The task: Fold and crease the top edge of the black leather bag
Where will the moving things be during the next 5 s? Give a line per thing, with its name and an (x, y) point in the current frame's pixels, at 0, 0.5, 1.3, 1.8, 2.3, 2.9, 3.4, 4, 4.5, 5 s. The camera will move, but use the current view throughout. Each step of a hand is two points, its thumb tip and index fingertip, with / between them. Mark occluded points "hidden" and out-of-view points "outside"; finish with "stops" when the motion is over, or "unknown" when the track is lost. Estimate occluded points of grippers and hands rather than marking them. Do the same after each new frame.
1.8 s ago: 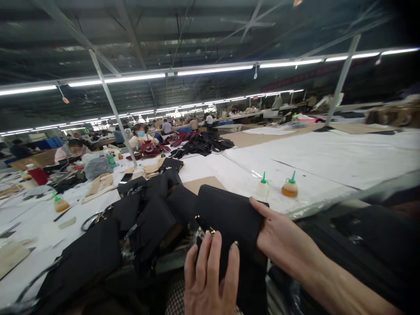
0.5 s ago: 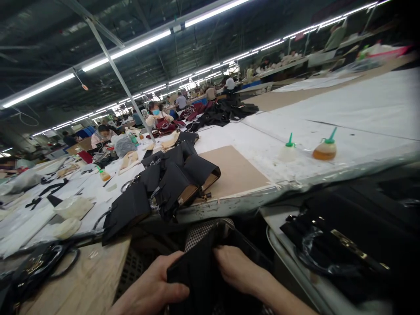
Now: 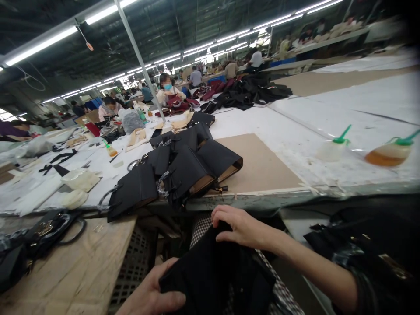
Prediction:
black leather bag: (213, 276) (205, 268) (199, 266) (200, 272) (200, 271) (203, 271) (202, 264) (200, 268) (200, 266) (210, 260)
left hand: (186, 303)/(192, 274) (173, 290)/(180, 266) (167, 261)/(173, 265) (171, 267)/(170, 272) (170, 270)/(165, 260) (171, 270)/(177, 273) (174, 256)/(168, 259) (176, 257)/(175, 263) (197, 237)/(191, 251) (206, 230)/(204, 240)
right hand: (219, 238)/(217, 228) (204, 237)/(207, 232) (196, 228)/(203, 228) (196, 230)/(203, 232) (209, 240)/(214, 242) (205, 236)/(212, 241) (202, 226)/(207, 228) (202, 226)/(205, 228) (205, 226)/(207, 229) (211, 225)/(215, 228)

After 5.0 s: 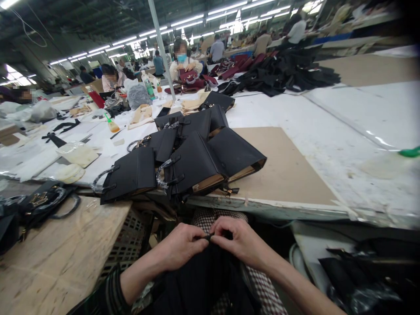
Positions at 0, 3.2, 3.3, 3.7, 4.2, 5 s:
black leather bag: (207, 282) (211, 270) (204, 296) outside (228, 300) (238, 300)
left hand: (206, 242)/(202, 254) (220, 263)/(212, 250) (216, 261)/(210, 255) (184, 283)/(187, 273) (212, 267)/(222, 256) (220, 252)/(220, 257)

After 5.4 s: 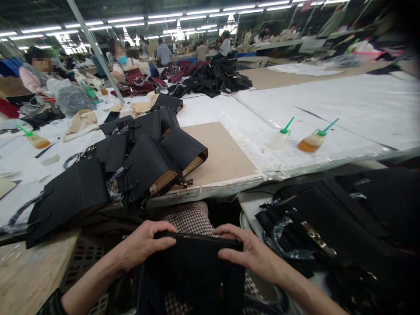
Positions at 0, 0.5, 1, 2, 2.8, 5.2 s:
black leather bag: (194, 271) (193, 273) (184, 270) (192, 273) (195, 272) (177, 259)
left hand: (175, 241)/(178, 241) (175, 249)/(177, 240) (171, 245)/(167, 235) (185, 244)/(182, 241) (183, 236)/(176, 237) (168, 260)/(170, 247)
right hand: (220, 253)/(215, 239) (218, 247)/(217, 247) (210, 245)/(213, 247) (208, 244)/(207, 244) (207, 238)/(213, 244) (189, 242)/(183, 232)

